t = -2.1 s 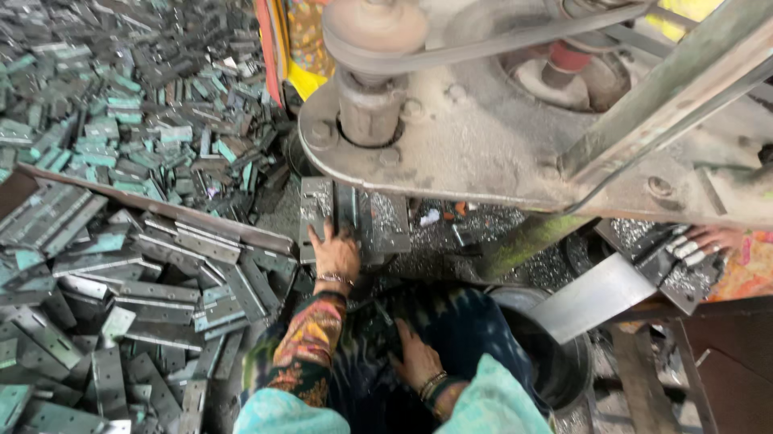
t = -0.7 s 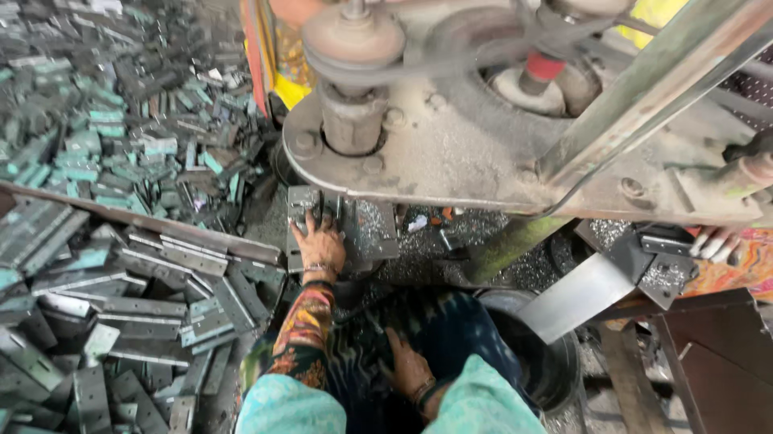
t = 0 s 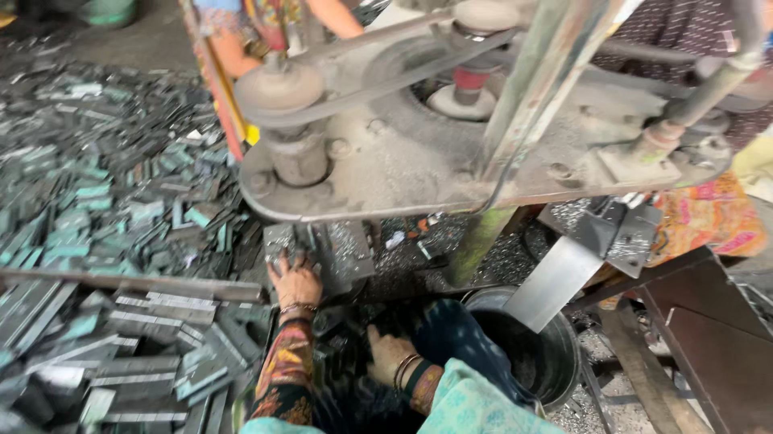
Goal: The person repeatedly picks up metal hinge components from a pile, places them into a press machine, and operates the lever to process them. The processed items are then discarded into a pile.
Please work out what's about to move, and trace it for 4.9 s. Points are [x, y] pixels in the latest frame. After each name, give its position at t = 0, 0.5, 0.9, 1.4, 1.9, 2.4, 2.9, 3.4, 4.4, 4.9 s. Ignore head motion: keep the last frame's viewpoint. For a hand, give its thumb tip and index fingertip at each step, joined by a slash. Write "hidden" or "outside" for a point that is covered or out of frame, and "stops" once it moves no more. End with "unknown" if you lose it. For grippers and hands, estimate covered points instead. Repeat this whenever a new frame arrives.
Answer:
steel hinge: [308, 245] [303, 257] [307, 277] [308, 280] [345, 278] [321, 269] [322, 252] [324, 261] [320, 241] [318, 236]
bent metal press lever with dark grip: [362, 328] [353, 334] [350, 335] [351, 330] [362, 339] [371, 343] [379, 346] [371, 331] [376, 341] [371, 333]
left hand: [315, 269]/[307, 257] [309, 285]/[303, 278] [306, 327]/[305, 308] [310, 299]/[307, 285] [312, 286]/[299, 274] [330, 310]/[319, 281] [326, 285]/[329, 273] [329, 291]/[326, 280] [320, 262]/[320, 258] [325, 262]/[318, 254]
right hand: [369, 371]/[372, 326] [365, 369]/[364, 328] [356, 371]/[358, 328] [354, 361]/[366, 328] [362, 283]/[366, 271] [348, 317]/[337, 285] [385, 372]/[391, 335] [375, 359]/[380, 317] [382, 371]/[383, 329] [385, 365]/[384, 322]

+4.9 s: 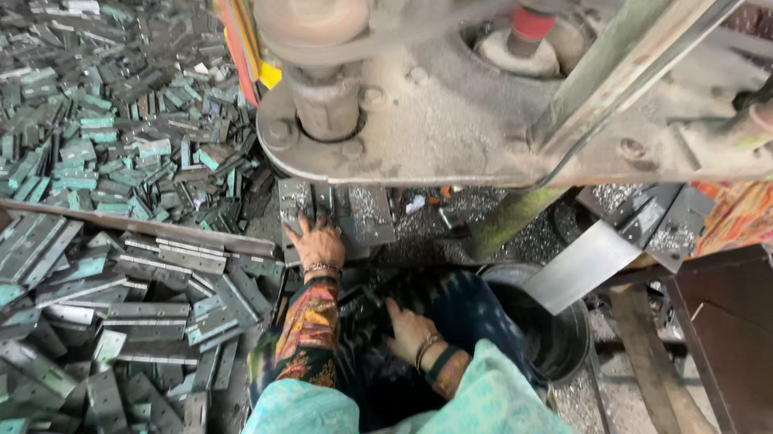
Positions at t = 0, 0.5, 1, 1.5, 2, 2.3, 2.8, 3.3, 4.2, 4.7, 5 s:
steel hinge: [331, 203] [338, 188] [328, 194] [328, 194] [328, 194] [328, 194] hidden hidden hidden hidden hidden
steel hinge: [214, 319] [214, 319] [191, 342] [216, 331] [183, 322] [307, 269] [332, 225] [333, 235] [326, 220] [325, 205] [327, 212]
left hand: [337, 232]/[330, 222] [354, 220]/[340, 204] [244, 318]/[234, 301] [266, 309]/[265, 300] [217, 294]/[217, 278] [331, 280]/[331, 268] [337, 267]/[346, 249] [328, 264]/[330, 257] [334, 247]/[330, 248] [332, 242]/[328, 244] [330, 241]/[329, 242]

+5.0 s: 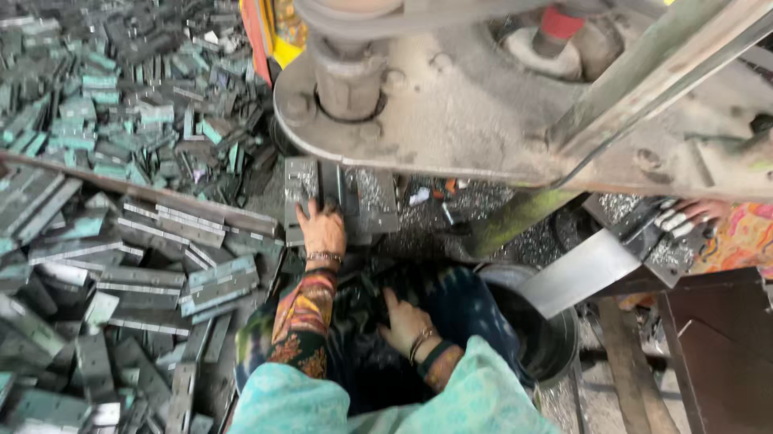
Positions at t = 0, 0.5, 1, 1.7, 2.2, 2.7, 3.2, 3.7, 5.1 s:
steel hinge: [339, 193] [341, 195] [342, 193] [342, 221] [341, 244] [370, 222] [340, 219] [346, 198] [342, 186]
left hand: [338, 223]/[336, 224] [343, 221]/[339, 212] [338, 203]/[332, 193] [349, 260]/[337, 255] [338, 260]/[339, 244] [336, 228]/[327, 212] [346, 256]/[342, 224] [340, 235]/[343, 228] [344, 219]/[341, 216]
right hand: [384, 337]/[391, 296] [380, 332]/[389, 293] [380, 330]/[390, 297] [378, 327]/[389, 288] [374, 335]/[386, 299] [390, 236]/[396, 228] [364, 275]/[356, 242] [385, 331]/[394, 292] [382, 332]/[392, 297]

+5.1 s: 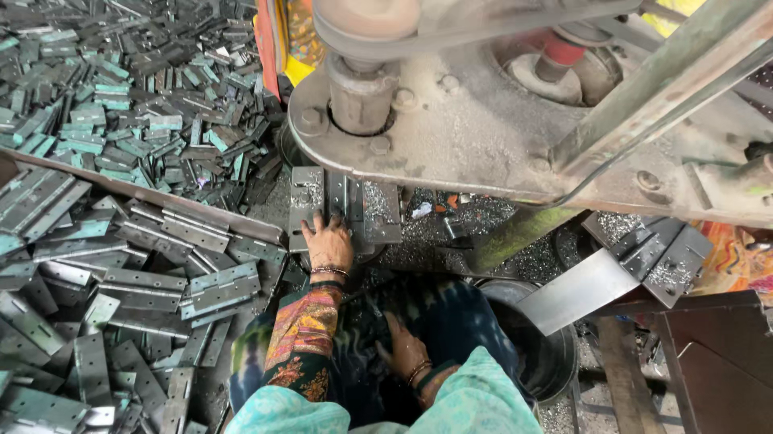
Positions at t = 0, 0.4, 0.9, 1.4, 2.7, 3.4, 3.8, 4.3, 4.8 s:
steel hinge: [345, 199] [348, 198] [339, 185] [338, 189] [338, 189] hidden hidden hidden hidden
teal-tinted steel hinge: [221, 293] [221, 293] [221, 293] [222, 294] [351, 242] [346, 210] [343, 204] [343, 212] [345, 204]
left hand: [346, 232]/[343, 229] [348, 222]/[343, 217] [347, 225]/[334, 215] [251, 297]/[245, 273] [351, 275]/[350, 249] [349, 248]/[348, 236] [345, 240]/[338, 235] [341, 236]/[337, 231] [343, 229]/[341, 217]

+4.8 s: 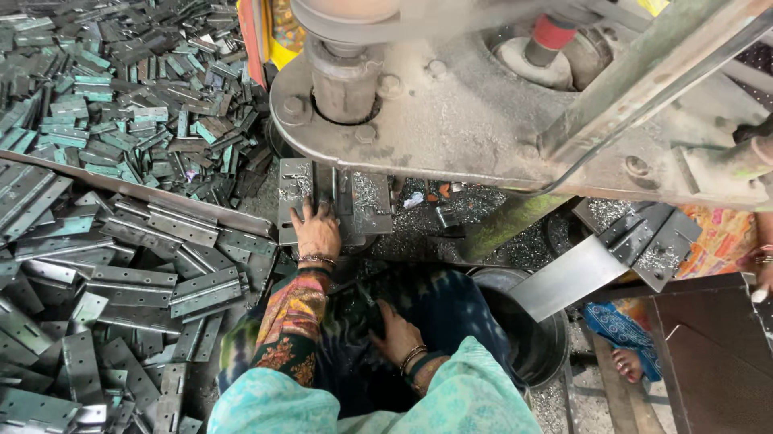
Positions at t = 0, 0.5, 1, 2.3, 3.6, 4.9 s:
teal-tinted steel hinge: [335, 195] [335, 195] [334, 188] [333, 236] [334, 228] [332, 200]
bent metal press lever with dark grip: [372, 312] [375, 317] [372, 303] [368, 315] [358, 287] [373, 314]
left hand: [334, 221]/[331, 210] [338, 226]/[333, 213] [337, 225]/[328, 214] [328, 267]/[328, 255] [345, 263]/[329, 233] [334, 232]/[332, 225]
right hand: [370, 334]/[380, 300] [372, 340]/[382, 301] [374, 331]/[382, 292] [370, 340]/[380, 296] [357, 289]/[357, 255] [373, 338]/[382, 300]

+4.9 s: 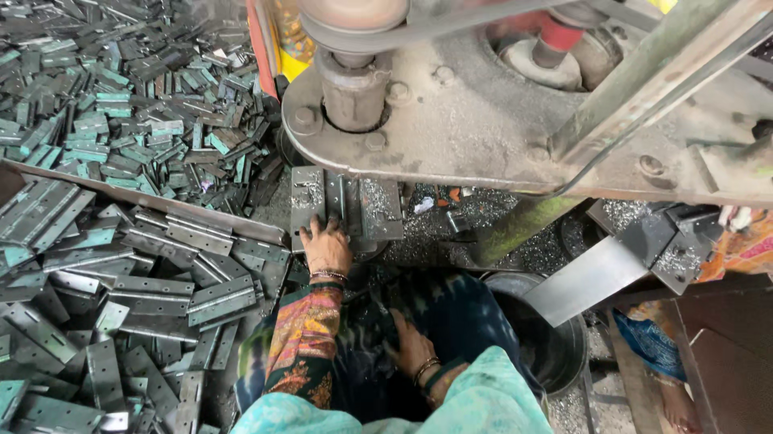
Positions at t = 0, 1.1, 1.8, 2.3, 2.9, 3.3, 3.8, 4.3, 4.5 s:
teal-tinted steel hinge: [343, 205] [340, 190] [340, 187] [340, 187] [340, 187] [340, 187] [340, 187] hidden hidden
steel hinge: [222, 301] [222, 301] [227, 302] [236, 301] [240, 298] [216, 273] [344, 235] [345, 207] [346, 205]
left hand: [345, 237]/[343, 230] [346, 217]/[336, 205] [246, 290]/[237, 272] [253, 308]/[253, 287] [233, 307]/[244, 292] [219, 269]/[205, 252] [367, 287]/[354, 243] [354, 255]/[359, 228] [352, 254]/[357, 226]

